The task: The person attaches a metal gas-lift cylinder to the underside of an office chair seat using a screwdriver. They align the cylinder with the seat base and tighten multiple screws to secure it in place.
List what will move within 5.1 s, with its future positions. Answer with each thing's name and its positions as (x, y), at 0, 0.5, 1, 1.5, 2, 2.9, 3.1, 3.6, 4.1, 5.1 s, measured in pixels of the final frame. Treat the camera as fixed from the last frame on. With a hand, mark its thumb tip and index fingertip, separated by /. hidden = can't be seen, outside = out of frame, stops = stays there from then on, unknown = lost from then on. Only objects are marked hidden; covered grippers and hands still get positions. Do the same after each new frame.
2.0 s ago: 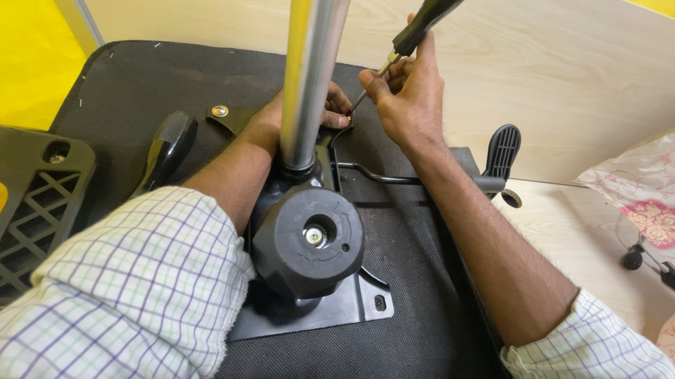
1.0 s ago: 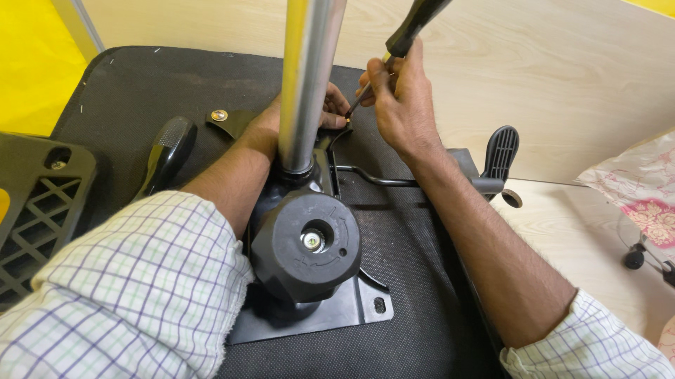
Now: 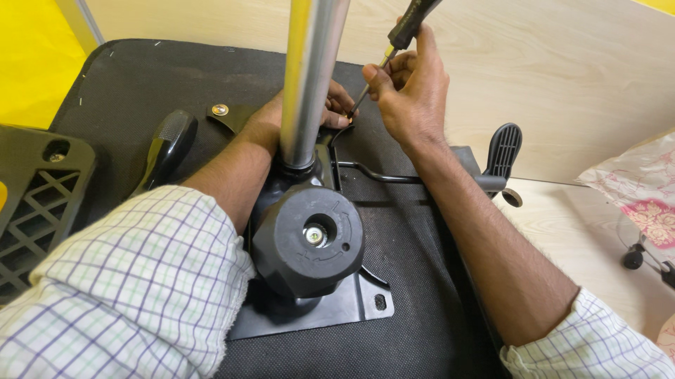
right hand: (372, 68)/(403, 23) (374, 63)/(411, 23) (374, 61)/(414, 19) (375, 67)/(414, 22) (376, 69)/(411, 25) (367, 67)/(404, 32) (373, 70)/(405, 28) (371, 71)/(409, 20) stops

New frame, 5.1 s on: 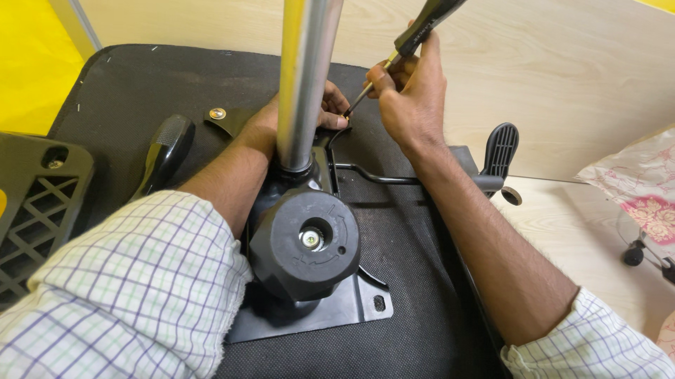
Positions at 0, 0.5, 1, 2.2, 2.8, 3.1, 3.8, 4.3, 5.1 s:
right hand: (377, 68)/(413, 24) (378, 68)/(402, 30) (374, 72)/(416, 20) (365, 75)/(400, 38) (369, 65)/(408, 19) (377, 65)/(406, 21) (380, 66)/(413, 15) (376, 68)/(410, 13) (376, 68)/(407, 26)

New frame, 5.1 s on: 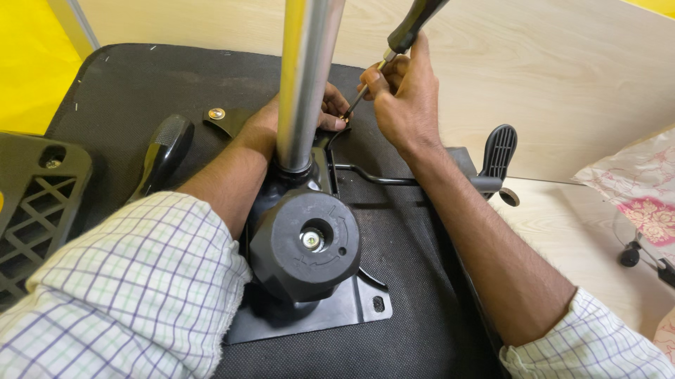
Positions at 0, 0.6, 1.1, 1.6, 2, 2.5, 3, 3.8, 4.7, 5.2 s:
left hand: (345, 126)/(347, 110) (346, 123)/(345, 108) (346, 125)/(346, 112) (344, 122)/(348, 109) (343, 110)/(341, 107) (341, 99)/(346, 100) (346, 124)/(347, 110) (348, 126)/(348, 110) (347, 127)/(348, 112) (344, 122)/(347, 107)
right hand: (373, 69)/(404, 27) (373, 72)/(401, 26) (369, 78)/(402, 29) (363, 74)/(399, 33) (363, 76)/(395, 30) (360, 74)/(397, 33) (371, 75)/(405, 28) (368, 70)/(403, 28) (371, 72)/(395, 28) (372, 76)/(395, 36)

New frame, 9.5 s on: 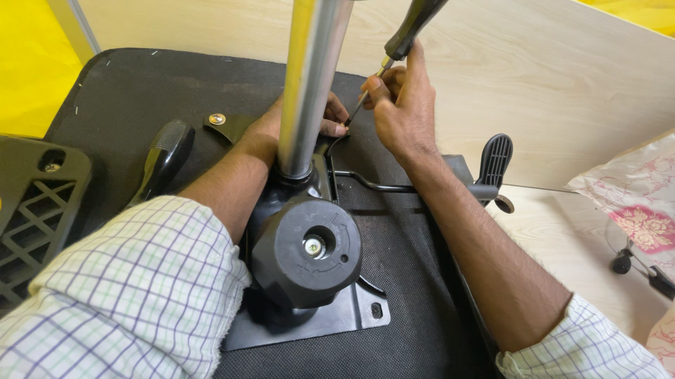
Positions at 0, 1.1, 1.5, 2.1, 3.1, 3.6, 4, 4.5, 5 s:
right hand: (376, 78)/(406, 31) (368, 79)/(396, 47) (372, 75)/(407, 36) (370, 78)/(394, 60) (367, 78)/(402, 27) (369, 74)/(399, 35) (377, 73)/(407, 29) (374, 73)/(399, 31) (371, 74)/(400, 32)

